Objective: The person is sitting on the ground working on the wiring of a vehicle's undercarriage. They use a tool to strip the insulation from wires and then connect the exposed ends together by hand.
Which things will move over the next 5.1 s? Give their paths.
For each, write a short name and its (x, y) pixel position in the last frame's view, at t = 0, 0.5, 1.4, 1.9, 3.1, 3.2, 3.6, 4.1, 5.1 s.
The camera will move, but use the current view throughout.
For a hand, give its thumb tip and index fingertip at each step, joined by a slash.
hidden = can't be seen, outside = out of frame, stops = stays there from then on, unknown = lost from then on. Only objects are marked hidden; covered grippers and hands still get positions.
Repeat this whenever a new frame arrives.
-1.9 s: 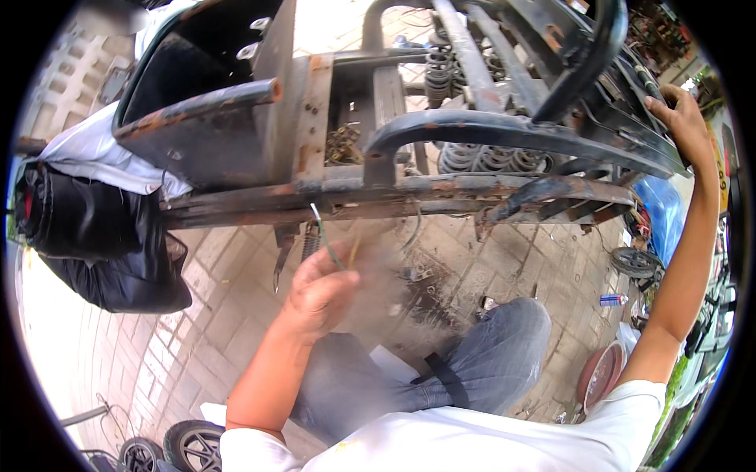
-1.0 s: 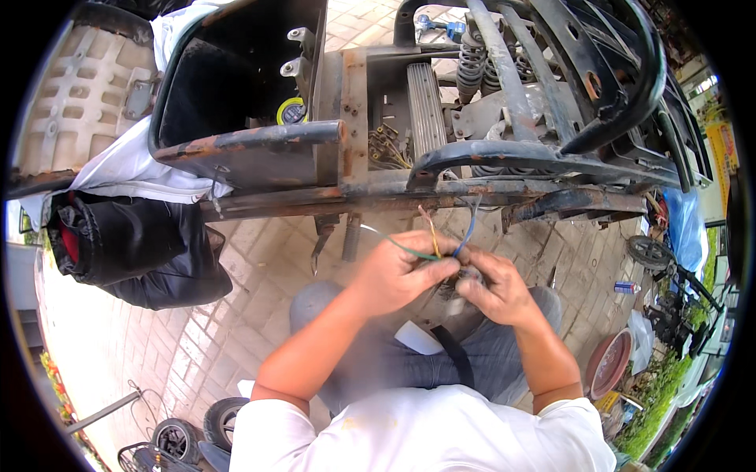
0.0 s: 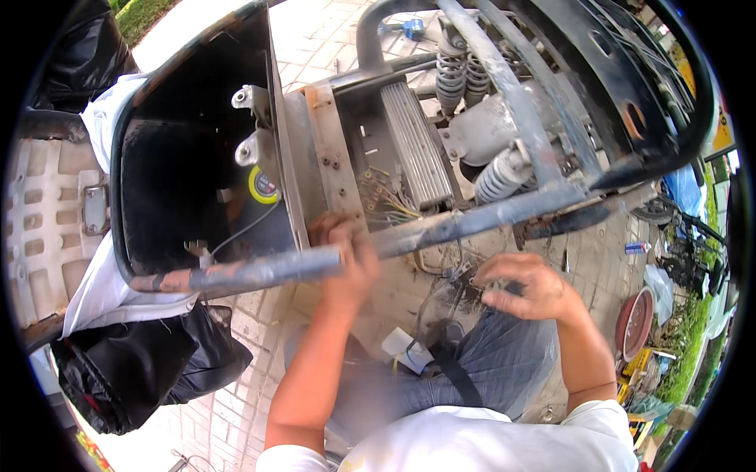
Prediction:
cable with green, yellow and blue wires: (430, 309) (430, 309) hidden hidden hidden (417, 283) (470, 274) (490, 236) (507, 238)
left hand: (356, 238)/(354, 226) (357, 251)/(357, 240) (356, 235)/(357, 224) (360, 233)/(360, 219) (365, 219)/(366, 202) (375, 212)/(380, 198) (406, 175)/(413, 172) (454, 186)/(451, 166) (438, 169)/(426, 164)
right hand: (488, 303)/(484, 284) (473, 227)/(466, 206) (388, 172)/(380, 173) (379, 186)/(369, 172) (428, 310)/(420, 304) (440, 298)/(434, 289) (460, 272)/(453, 271) (479, 228)/(474, 235) (497, 234)/(490, 228)

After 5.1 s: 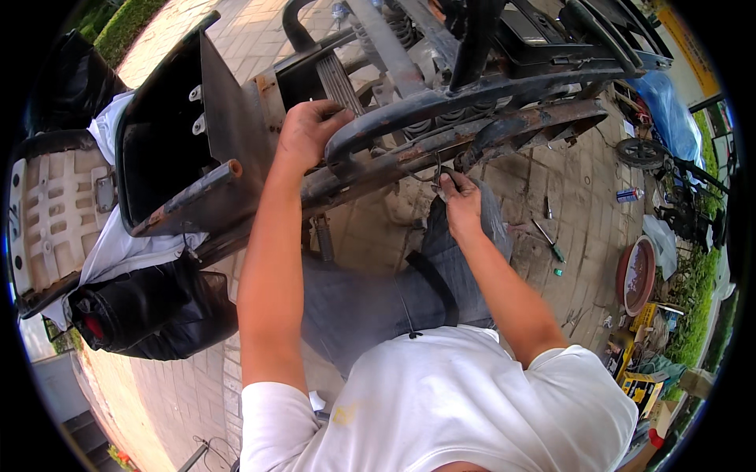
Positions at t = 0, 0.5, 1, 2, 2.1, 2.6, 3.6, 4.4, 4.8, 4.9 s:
cable with green, yellow and blue wires: (438, 169) (314, 100) (325, 97) (335, 86) (334, 87) (322, 86) (322, 86) (322, 86) hidden hidden
left hand: (350, 115)/(345, 114) (282, 100)/(287, 97) (280, 94)/(295, 89) (296, 174)/(289, 160) stops
right hand: (441, 172)/(436, 168) (419, 151)/(415, 132) (334, 114)/(348, 85) (344, 99)/(356, 80) (344, 99)/(356, 79) (331, 163)/(337, 149) (342, 138)/(346, 130) (311, 149)/(314, 136) (310, 130)/(321, 119) (309, 125)/(321, 116)

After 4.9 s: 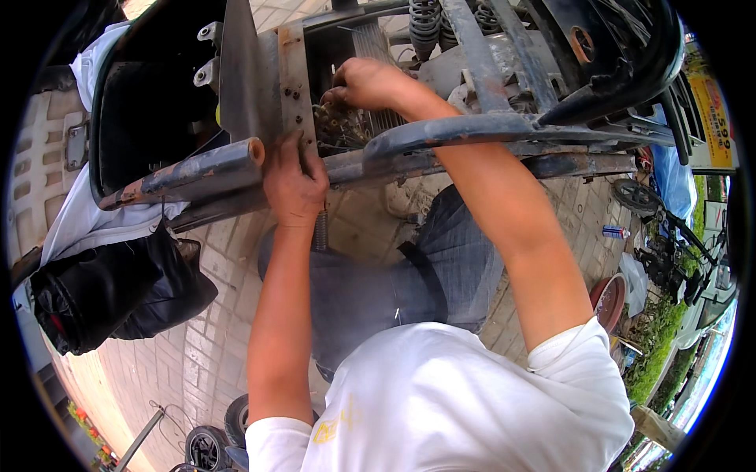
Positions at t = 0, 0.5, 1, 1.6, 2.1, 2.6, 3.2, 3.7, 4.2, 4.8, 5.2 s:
wire bundle with yellow terminal block: (335, 113) (365, 94) (370, 89) (367, 96) (367, 90) (369, 87) (380, 84) stops
left hand: (303, 151)/(298, 132) (303, 144)/(293, 125) (325, 130)/(328, 120) (353, 126)/(349, 102) (355, 107)/(325, 94) (355, 106)/(348, 78) (367, 88)/(349, 74) (354, 85)/(350, 80) stops
right hand: (329, 97)/(343, 89) (378, 84)/(383, 93) (382, 77)/(387, 87) (380, 83)/(381, 78) (382, 90)/(386, 78) (370, 123)/(380, 114) (387, 97)/(392, 103) (381, 109)/(382, 108) (392, 85)/(394, 91) (383, 113)/(387, 86) (392, 105)/(396, 84)

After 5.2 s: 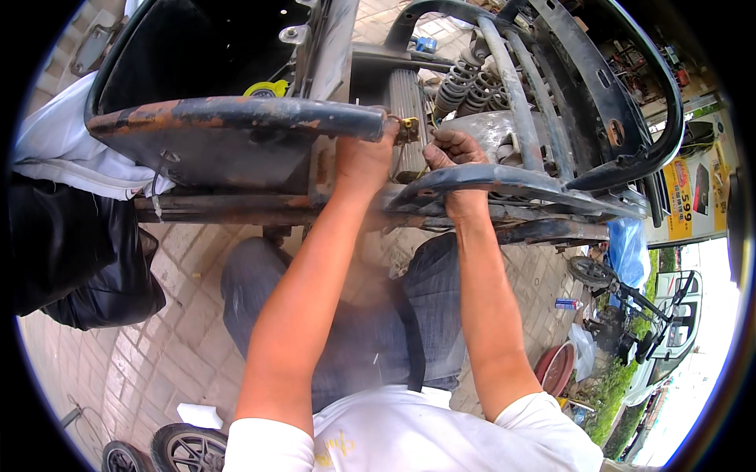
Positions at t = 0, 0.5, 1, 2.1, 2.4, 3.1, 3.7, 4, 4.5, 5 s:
cable with green, yellow and blue wires: hidden (435, 105) (420, 115) (403, 141) (402, 140) (404, 133) (402, 142) stops
left hand: (393, 123)/(386, 114) (396, 124)/(387, 112) (405, 124)/(398, 114) (395, 119)/(394, 117) (391, 115)/(394, 119) (400, 129)/(399, 124) (389, 120)/(397, 130) (397, 138)/(396, 134) (394, 132)/(394, 126) (396, 132)/(396, 127)
right hand: (426, 150)/(433, 132) (435, 99)/(439, 102) (429, 93)/(430, 88) (411, 125)/(411, 116) (410, 123)/(411, 115) (409, 126)/(414, 123) (410, 132)/(408, 122) (413, 135)/(414, 134) (415, 139)/(414, 129) (412, 135)/(409, 124)

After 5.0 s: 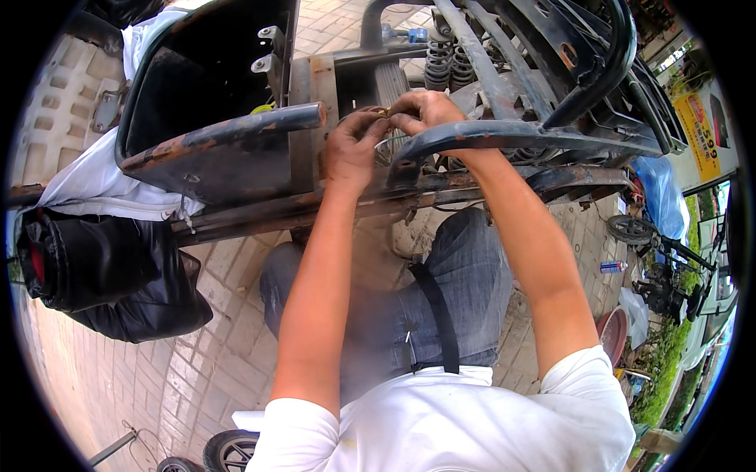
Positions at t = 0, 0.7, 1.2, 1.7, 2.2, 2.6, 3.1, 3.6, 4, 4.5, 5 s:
right hand: (396, 120)/(394, 112) (391, 117)/(389, 111) (397, 121)/(391, 116) (386, 119)/(384, 114) (385, 120)/(382, 114) (385, 119)/(382, 113) (392, 116)/(391, 110) (395, 121)/(394, 116) (395, 135)/(393, 124) (398, 130)/(394, 118) (411, 140)/(409, 119)

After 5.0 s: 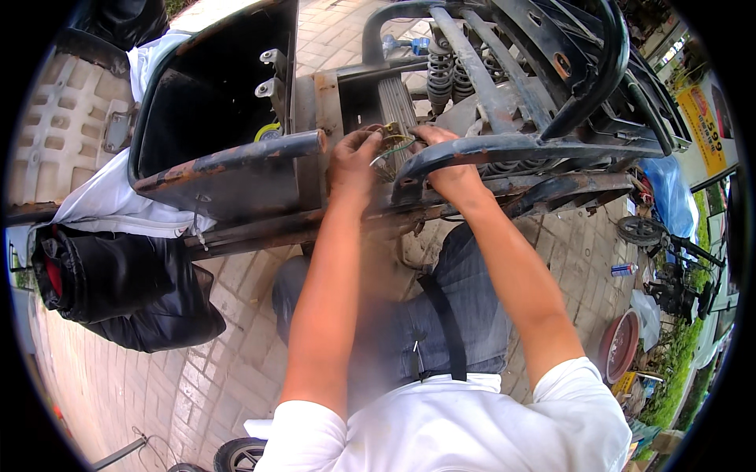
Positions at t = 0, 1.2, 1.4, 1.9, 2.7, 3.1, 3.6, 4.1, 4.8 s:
cable with green, yellow and blue wires: (399, 145) (409, 116) (407, 116) (405, 131) (411, 133) (411, 126) (418, 117) (408, 116) (409, 124)
left hand: (376, 134)/(380, 130) (399, 138)/(382, 126) (400, 140)/(382, 129) (403, 138)/(383, 130) (401, 138)/(383, 131) (395, 138)/(380, 129) (397, 145)/(392, 135) (403, 146)/(402, 135) (401, 138)/(382, 127)
right hand: (417, 153)/(414, 133) (414, 115)/(418, 111) (414, 117)/(416, 112) (411, 131)/(413, 121) (411, 132)/(412, 122) (412, 126)/(410, 121) (419, 119)/(414, 119) (415, 122)/(413, 124) (409, 126)/(410, 119)

